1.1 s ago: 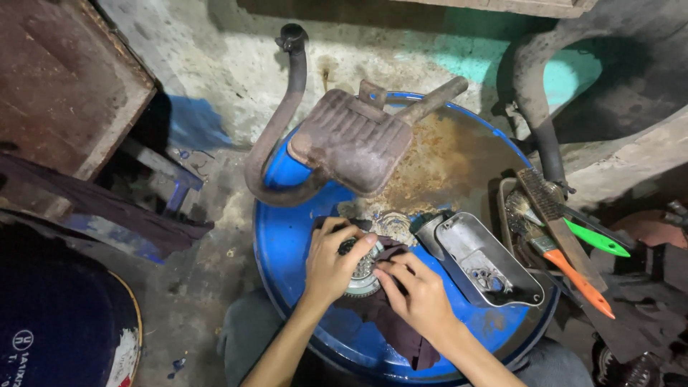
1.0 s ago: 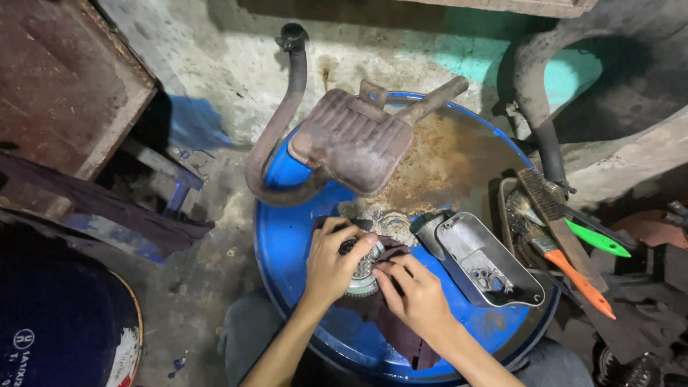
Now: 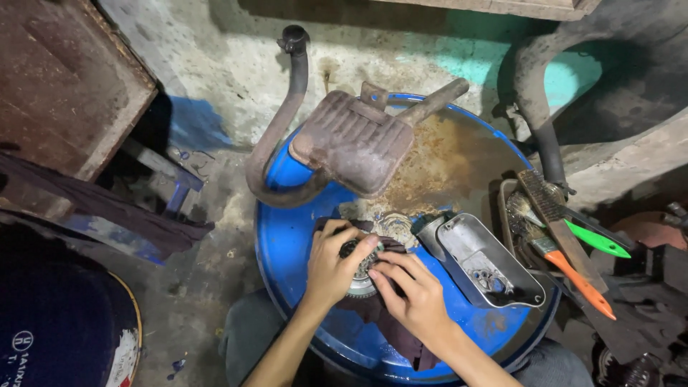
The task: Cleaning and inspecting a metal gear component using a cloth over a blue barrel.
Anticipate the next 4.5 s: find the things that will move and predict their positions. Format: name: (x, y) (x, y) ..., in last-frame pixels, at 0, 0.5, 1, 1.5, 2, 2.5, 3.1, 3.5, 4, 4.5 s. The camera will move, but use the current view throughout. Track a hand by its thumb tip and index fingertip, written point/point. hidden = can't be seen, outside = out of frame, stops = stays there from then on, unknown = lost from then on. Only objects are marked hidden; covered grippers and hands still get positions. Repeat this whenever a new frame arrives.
left hand: (373, 238)/(373, 243) (374, 239)/(371, 244) (374, 238)/(369, 245) (374, 238)/(369, 244) (373, 239)/(371, 245) (374, 239)/(370, 245) (371, 238)/(368, 243) (372, 239)/(372, 244) (371, 237)/(369, 242) (350, 236)/(366, 234)
right hand: (372, 274)/(374, 268) (374, 282)/(376, 273) (374, 283)/(375, 268) (377, 280)/(377, 268) (373, 283)/(372, 269) (378, 280)/(374, 267) (373, 284)/(373, 265) (386, 270)/(372, 268) (375, 275)/(372, 266) (380, 276)/(374, 277)

